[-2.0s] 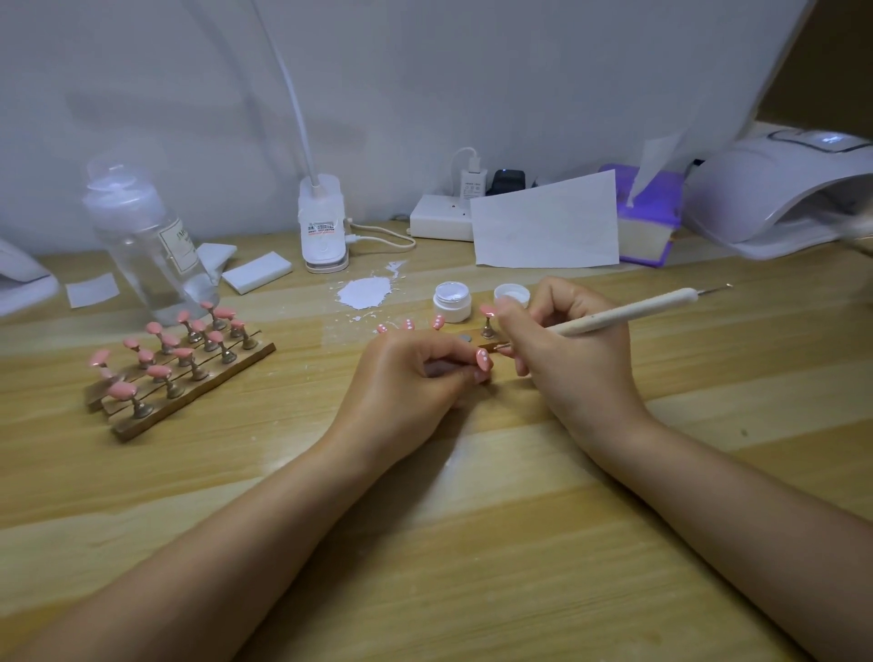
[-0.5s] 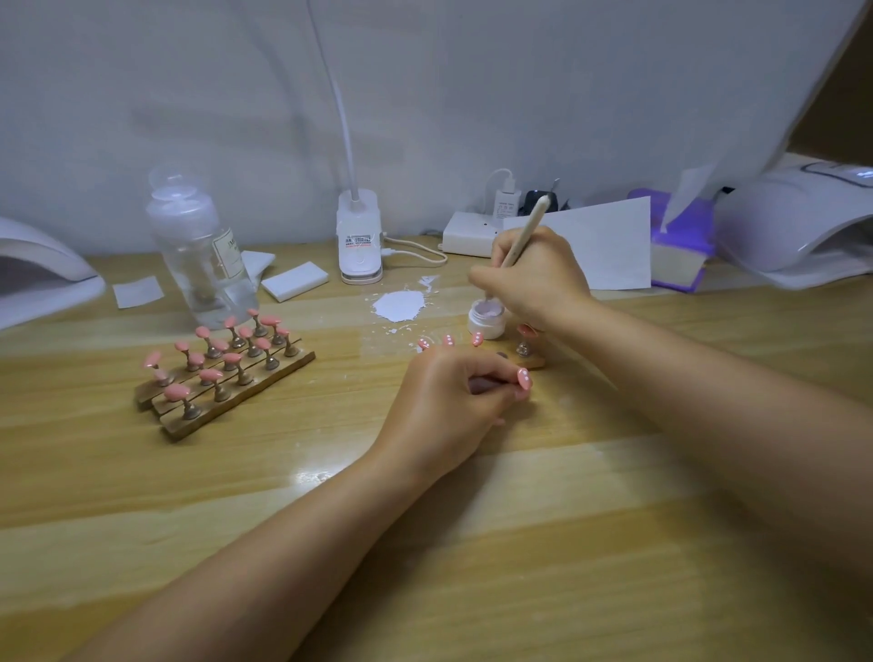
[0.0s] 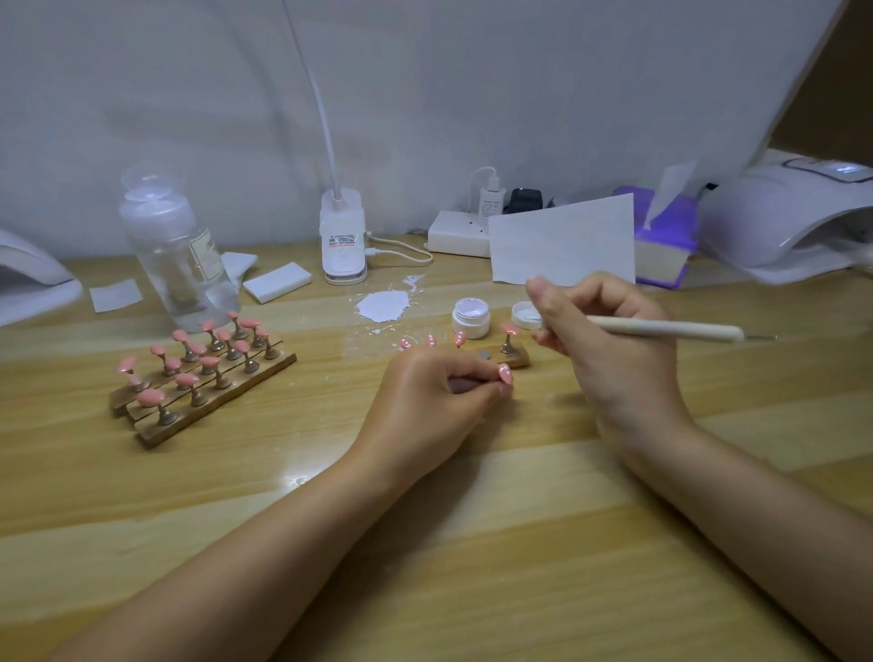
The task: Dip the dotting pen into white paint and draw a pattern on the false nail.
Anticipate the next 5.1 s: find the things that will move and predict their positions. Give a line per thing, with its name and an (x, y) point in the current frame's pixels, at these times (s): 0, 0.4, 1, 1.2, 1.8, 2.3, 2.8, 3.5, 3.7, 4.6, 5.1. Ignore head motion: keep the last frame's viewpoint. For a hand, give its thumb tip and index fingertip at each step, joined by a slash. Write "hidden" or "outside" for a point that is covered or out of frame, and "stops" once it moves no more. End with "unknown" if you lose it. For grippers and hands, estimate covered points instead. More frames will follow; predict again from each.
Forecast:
white dotting pen: (652, 328) (617, 334) stops
right hand: (529, 275)/(559, 322) (504, 328)/(554, 363) (504, 337)/(547, 365) stops

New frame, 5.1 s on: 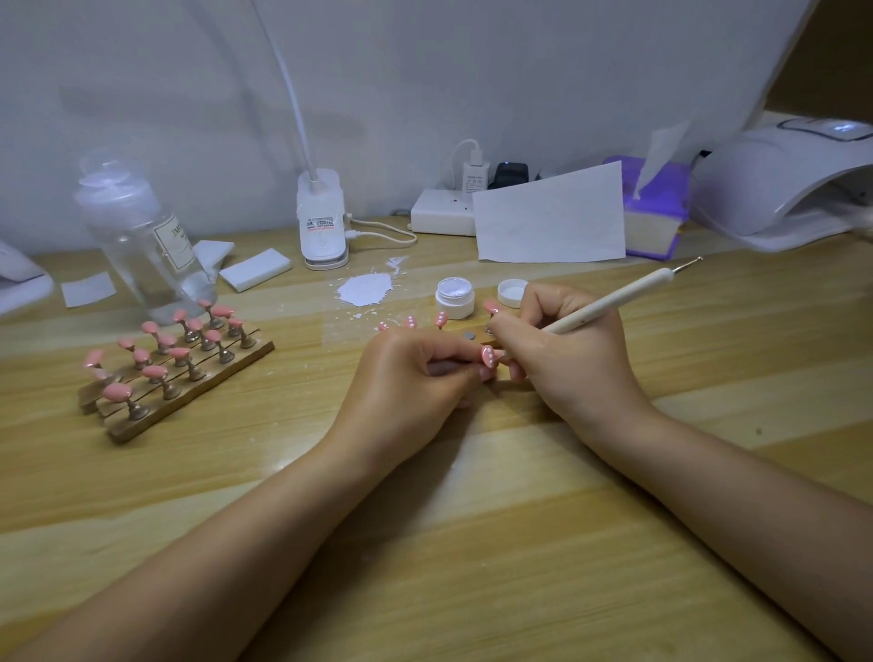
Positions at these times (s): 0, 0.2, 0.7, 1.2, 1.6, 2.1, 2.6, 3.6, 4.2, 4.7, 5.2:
white dotting pen: (596, 307) (605, 304) (598, 306) (599, 305) (598, 306) (604, 304) (599, 306) (600, 305) (653, 309) (578, 348) (572, 318)
pink false nail on a metal holder: (488, 356) (489, 357) (489, 358) (488, 357) (489, 358) (489, 358) (489, 359) (490, 359) (489, 348) (478, 328) (483, 292)
left hand: (490, 366)/(508, 358) (491, 366)/(507, 356) (489, 367)/(504, 357) (488, 368)/(503, 358) (486, 366)/(503, 357) (491, 368)/(506, 357) (490, 367)/(506, 352) (488, 366)/(506, 353) (495, 360)/(507, 355) (489, 347)/(506, 325) (521, 363)/(513, 417)
right hand: (484, 314)/(529, 345) (494, 308)/(534, 337) (485, 305)/(527, 339) (486, 306)/(528, 340) (486, 308)/(528, 342) (494, 308)/(525, 339) (487, 304)/(520, 338) (487, 307)/(516, 340) (588, 223)/(522, 296) (470, 344)/(515, 316) (476, 299)/(513, 274)

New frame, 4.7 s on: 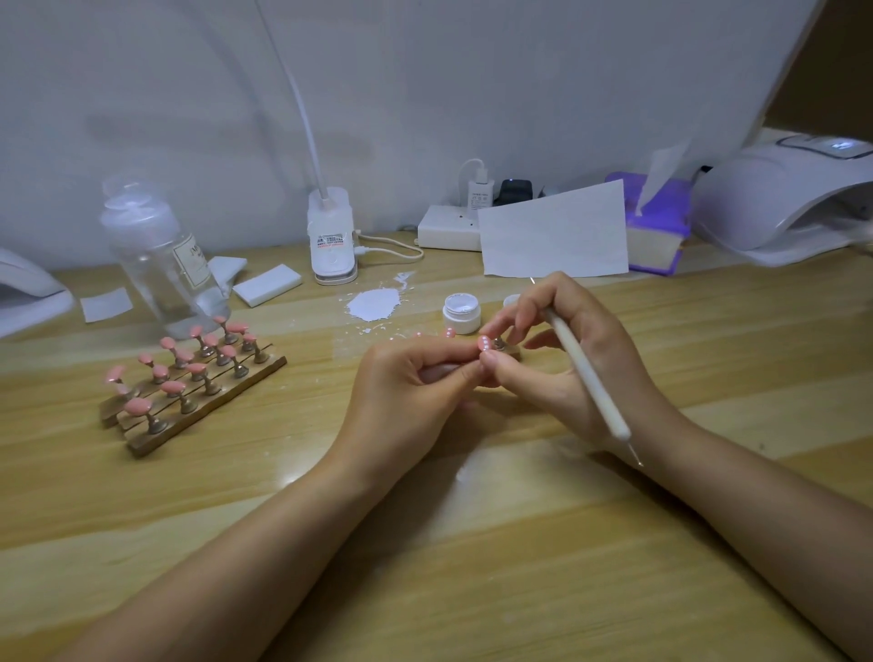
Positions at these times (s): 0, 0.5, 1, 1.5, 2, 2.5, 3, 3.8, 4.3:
white dotting pen: (582, 366) (576, 335) (557, 350) (570, 334) (571, 335) (578, 358) (591, 371) (529, 221) (486, 241)
pink false nail on a metal holder: (486, 345) (490, 310) (475, 328) stops
pink false nail on a metal holder: (499, 329) (499, 329) (499, 329) (499, 329) (501, 323) (509, 332) (501, 348) (491, 361) (489, 362)
left hand: (496, 364)/(513, 344) (527, 380)/(520, 432) (524, 378)/(523, 427) (513, 373)/(516, 412) (492, 365)/(513, 368) (487, 366)/(513, 357) (505, 365)/(531, 358) (502, 372)/(514, 371) (502, 372)/(516, 371)
right hand: (478, 361)/(521, 334) (482, 317)/(519, 294) (471, 330)/(494, 312) (491, 322)/(514, 297) (494, 324)/(514, 308) (496, 338)/(508, 322) (486, 353)/(512, 332) (453, 234)/(495, 253) (455, 269)/(478, 272)

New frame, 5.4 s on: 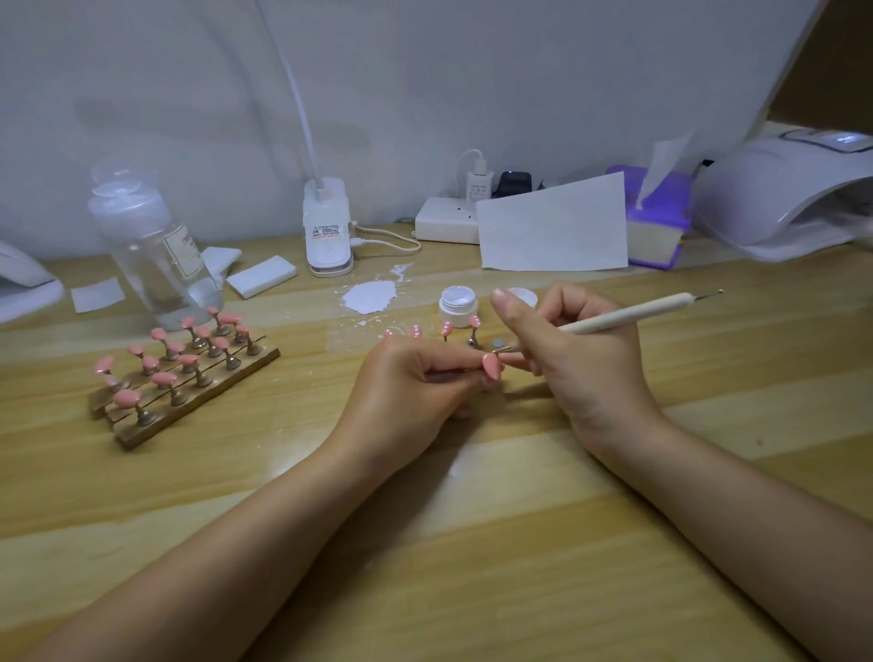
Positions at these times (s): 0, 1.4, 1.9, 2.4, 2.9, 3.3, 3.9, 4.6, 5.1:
white dotting pen: (611, 319) (602, 317) (602, 317) (602, 317) (602, 318) (601, 318) (602, 319) (601, 319) (637, 312)
right hand: (491, 289)/(541, 335) (494, 319)/(532, 340) (493, 318)/(529, 340) (497, 319)/(533, 346) (496, 317)/(535, 345) (496, 317)/(533, 344) (498, 317)/(533, 345) (496, 319)/(532, 344) (519, 256)/(551, 312)

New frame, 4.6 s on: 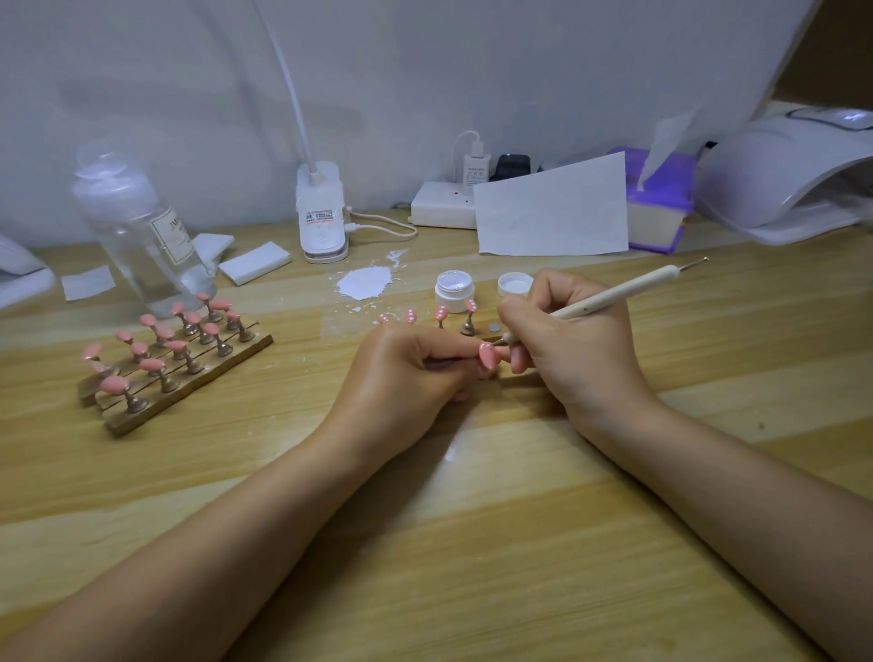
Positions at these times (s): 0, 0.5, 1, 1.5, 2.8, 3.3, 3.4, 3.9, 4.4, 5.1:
white dotting pen: (600, 300) (636, 292) (521, 204) (480, 213) (604, 298) stops
left hand: (489, 361)/(508, 347) (490, 361)/(506, 350) (490, 358)/(508, 361) (486, 358)/(503, 362) (493, 356)/(515, 351) (496, 359)/(523, 359) (499, 359)/(523, 360) (495, 361)/(522, 358) stops
right hand: (493, 302)/(529, 327) (515, 235)/(549, 293) (439, 223)/(490, 239) (444, 254)/(466, 253) (479, 308)/(532, 331) (484, 324)/(530, 332) stops

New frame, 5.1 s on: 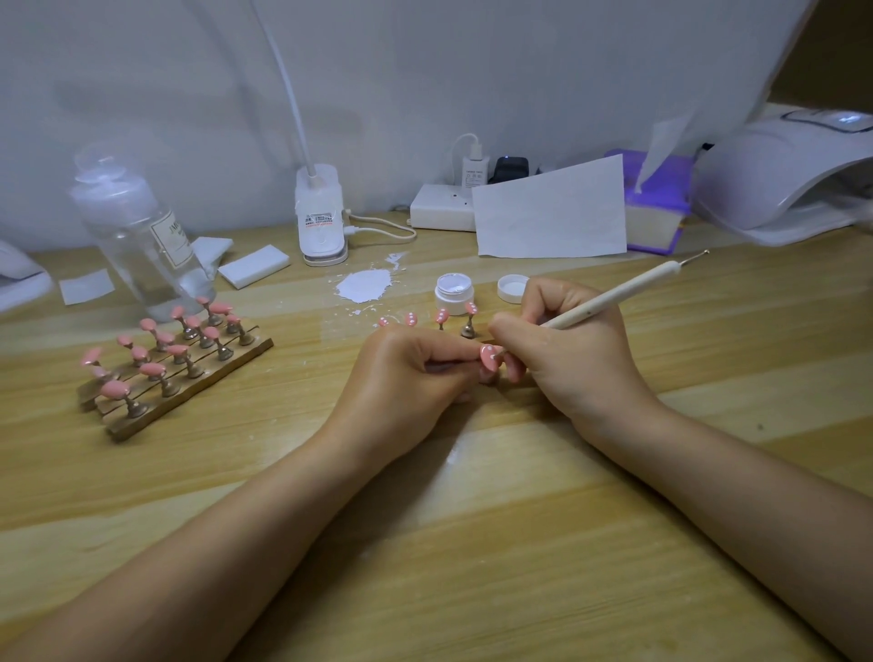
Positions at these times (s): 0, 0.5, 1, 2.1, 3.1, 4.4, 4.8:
white dotting pen: (602, 300) (602, 301) (601, 301) (620, 262) (499, 217) (604, 307) (604, 307)
left hand: (491, 364)/(520, 355) (491, 363)/(521, 351) (487, 364)/(519, 360) (494, 358)/(503, 375) (492, 361)/(507, 366) (491, 364)/(511, 365) (491, 364)/(512, 354)
right hand: (486, 328)/(530, 338) (485, 325)/(529, 337) (484, 326)/(530, 339) (506, 218)/(542, 253) (456, 237)/(478, 247) (491, 311)/(543, 328) (490, 313)/(542, 331)

